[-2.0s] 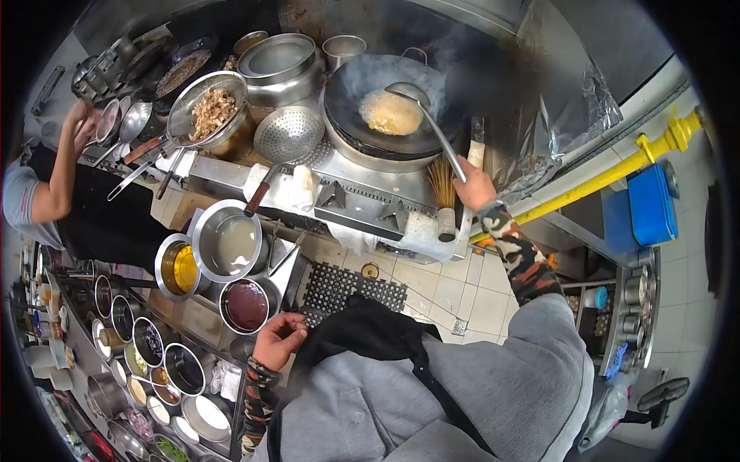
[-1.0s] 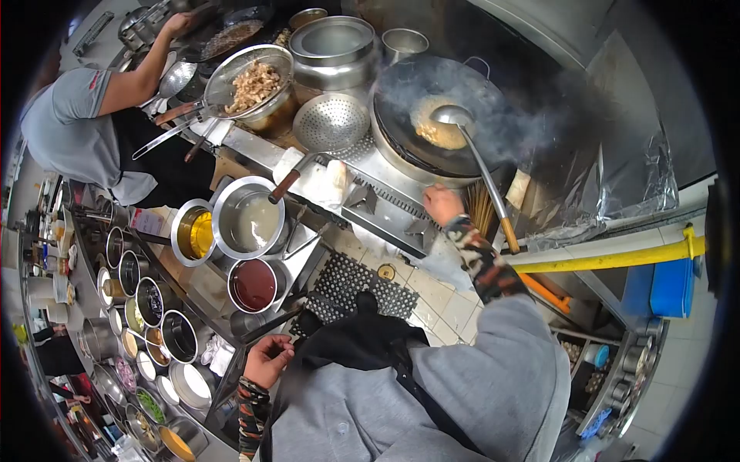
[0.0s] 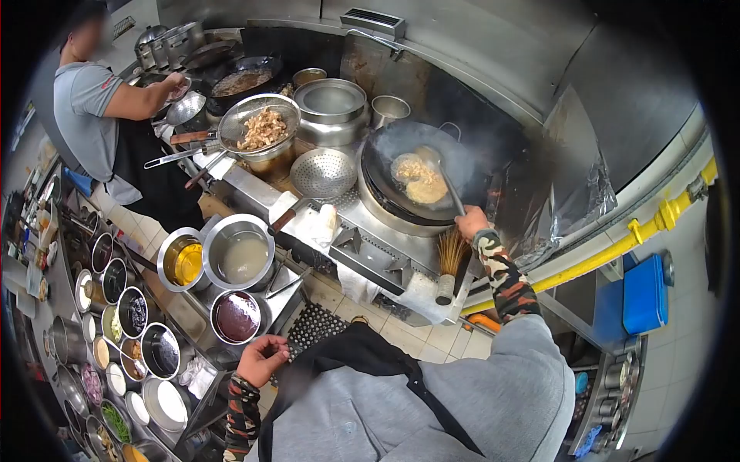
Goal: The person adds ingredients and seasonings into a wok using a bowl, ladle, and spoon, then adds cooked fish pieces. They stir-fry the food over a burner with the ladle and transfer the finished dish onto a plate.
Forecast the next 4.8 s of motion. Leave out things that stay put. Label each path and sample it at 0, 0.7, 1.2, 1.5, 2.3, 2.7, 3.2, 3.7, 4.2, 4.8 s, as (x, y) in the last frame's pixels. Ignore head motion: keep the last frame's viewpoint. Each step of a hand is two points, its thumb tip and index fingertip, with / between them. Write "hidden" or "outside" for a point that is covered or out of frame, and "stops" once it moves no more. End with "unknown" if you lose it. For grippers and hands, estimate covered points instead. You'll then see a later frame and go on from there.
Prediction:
long steel ladle with wooden grip: (447, 185) (440, 192) (433, 191) (448, 200) (126, 278) (137, 285) (124, 277) (135, 287) (129, 280) (314, 203)
squeeze bottle of brown sauce: (94, 291) (94, 291) (94, 291) (94, 291) (94, 291) (94, 291) (92, 291) (94, 289) (94, 288) (66, 262)
left hand: (285, 355)/(285, 344) (285, 357)/(284, 345) (283, 363)/(282, 352) (264, 373)/(262, 361) (152, 399)/(149, 390) (127, 382)/(125, 373) (95, 296)/(88, 302) (99, 290)/(93, 296) (100, 287)/(92, 295) (59, 261)/(56, 253)
right hand: (456, 220)/(456, 216) (442, 219)/(445, 224) (438, 221)/(440, 223) (447, 236)/(449, 224) (136, 319)/(133, 304) (141, 326)/(140, 311) (122, 319)/(124, 311) (136, 325)/(138, 315) (128, 320)/(130, 310) (315, 272)/(299, 259)

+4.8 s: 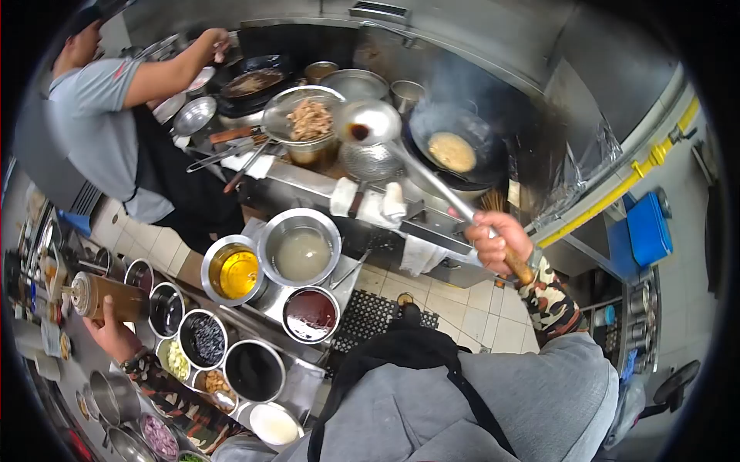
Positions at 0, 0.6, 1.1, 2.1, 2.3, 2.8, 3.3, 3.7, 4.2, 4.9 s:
long steel ladle with wooden grip: (423, 173) (508, 146) (527, 155) (427, 156) (315, 245) (232, 345) (232, 351) (226, 343) (388, 220) (445, 195)
squeeze bottle of brown sauce: (110, 299) (433, 146) (460, 135) (332, 244) (156, 327) (118, 355) (124, 345) (139, 335) hidden hidden
left hand: (102, 299)/(92, 290) (448, 161)/(434, 144) (467, 147)/(456, 128) (362, 245)/(327, 227) (177, 327)/(136, 325) (125, 348)/(110, 357) (131, 345)/(115, 347) (148, 337)/(132, 338) (145, 388)/(122, 398) (395, 428)/(377, 428)
right hand: (478, 220)/(453, 215) (521, 183)/(521, 171) (544, 190)/(535, 184) (487, 202)/(473, 196) (409, 264)/(386, 260) (304, 364)/(284, 346) (303, 373)/(283, 355) (300, 371)/(286, 353) (484, 269)/(453, 270) (490, 242)/(476, 227)

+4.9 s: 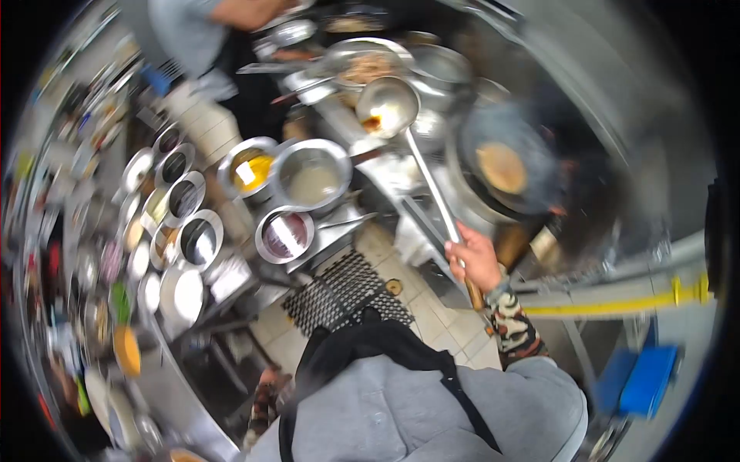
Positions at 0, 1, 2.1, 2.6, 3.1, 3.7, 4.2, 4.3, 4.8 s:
long steel ladle with wooden grip: (424, 171) (211, 266) (515, 186) (420, 155) (172, 211) (160, 205) (158, 213) stops
left hand: (288, 377)/(277, 367) (280, 401)/(281, 402) (282, 368)/(281, 365) (168, 324)/(171, 325) (124, 245)/(124, 249) (124, 267)/(125, 264) (117, 272)/(123, 269) (117, 272)/(124, 271) (113, 269)/(116, 268)
right hand: (447, 246)/(445, 224) (261, 307)/(252, 287) (517, 245)/(513, 231) (451, 229)/(446, 216) (195, 253)/(201, 234) (174, 238)/(181, 221) (173, 243)/(180, 228) (173, 245)/(181, 230) unknown

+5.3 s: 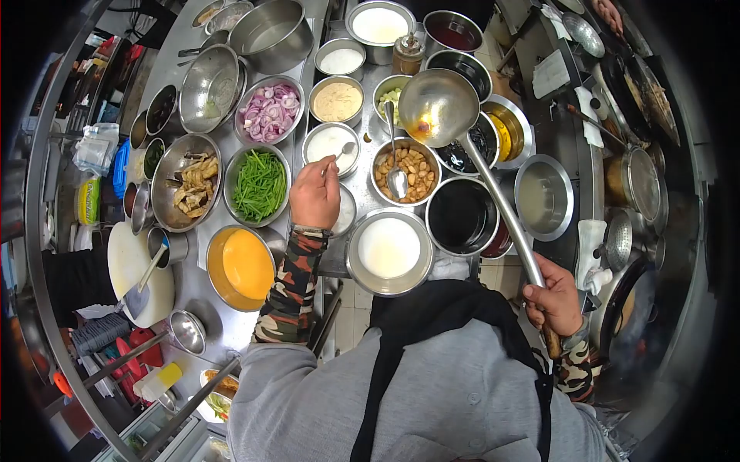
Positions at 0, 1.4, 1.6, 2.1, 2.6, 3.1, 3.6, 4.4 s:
long steel ladle with wooden grip: (489, 182) (478, 178) (470, 184) (497, 181) (495, 179) (487, 174) (487, 160) (500, 150)
small metal seasoning spoon: (341, 155) (326, 155) (335, 139) (343, 103) (334, 100) (335, 107) (341, 87) (343, 57)
left hand: (332, 166)/(331, 161) (287, 159)/(295, 158) (283, 148)/(294, 145) (339, 107)/(339, 106) (305, 100)/(314, 100) (311, 107)/(318, 107) (297, 90)/(308, 90) (327, 54)/(333, 59)
right hand: (525, 292)/(522, 254) (521, 294)/(514, 253) (517, 295)/(507, 255) (530, 300)/(526, 261) (528, 295)/(523, 257) (524, 290)/(517, 251) (522, 266)/(510, 230) (530, 258)/(519, 221)

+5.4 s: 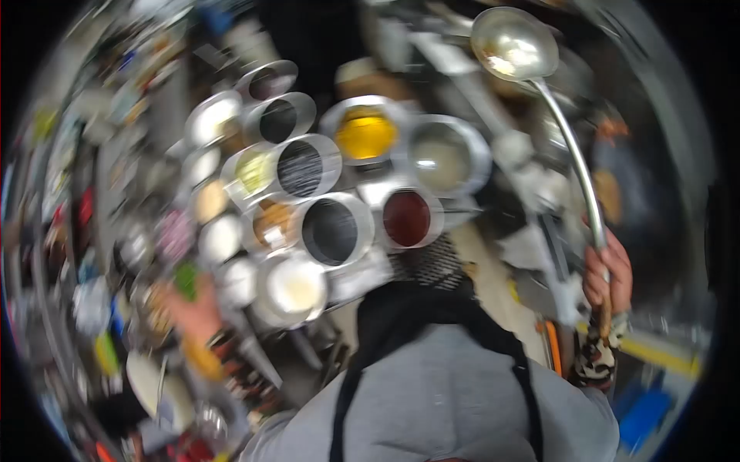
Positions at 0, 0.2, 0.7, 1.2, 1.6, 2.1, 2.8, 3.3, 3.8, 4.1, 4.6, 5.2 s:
long steel ladle with wooden grip: (562, 122) (637, 213) (624, 231) (627, 221) (631, 229) (611, 220) (457, 192) (508, 186) (635, 228) (630, 226) (492, 183) (472, 196)
left hand: (201, 279)/(166, 286) (259, 262)/(201, 269) (549, 243)/(551, 211) (604, 230)/(610, 216) (605, 239)/(602, 233) (574, 274)/(568, 265) (447, 290)/(435, 282) (467, 290)/(459, 280) (554, 289)/(549, 281) (548, 286)/(542, 279) (474, 289)/(468, 285) (436, 289)/(429, 282)
right hand: (604, 250)/(587, 218) (629, 260)/(629, 248) (622, 257)/(620, 257) (623, 266)/(627, 254) (617, 278)/(629, 266) (612, 290)/(608, 273) (475, 232)/(470, 229) (537, 243)/(521, 233) (626, 271)/(626, 259) (618, 268)/(627, 256) (513, 232)/(505, 217) (492, 232)/(486, 231)

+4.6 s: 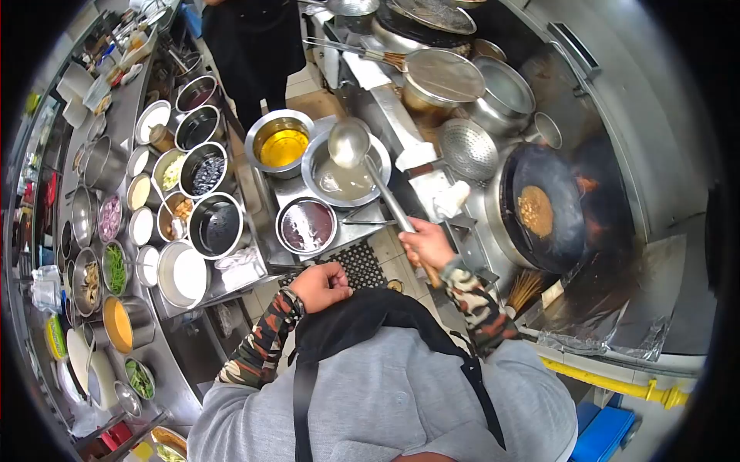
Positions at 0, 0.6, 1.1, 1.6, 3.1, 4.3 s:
long steel ladle with wooden grip: (380, 187) (363, 202) (555, 230) (560, 254) (570, 242) (563, 243)
large black wok: (546, 208) (546, 208) (546, 208) (546, 208) (562, 209) (577, 212)
left hand: (348, 295)/(342, 290) (311, 292)/(306, 284) (424, 298)/(421, 290) (522, 275)/(527, 265) (534, 261)/(523, 259) (531, 248)/(520, 243)
right hand: (402, 238)/(397, 224) (382, 239)/(377, 239) (558, 293)/(548, 278) (550, 291)/(548, 284) (556, 277)/(556, 271) (550, 289)/(558, 274)

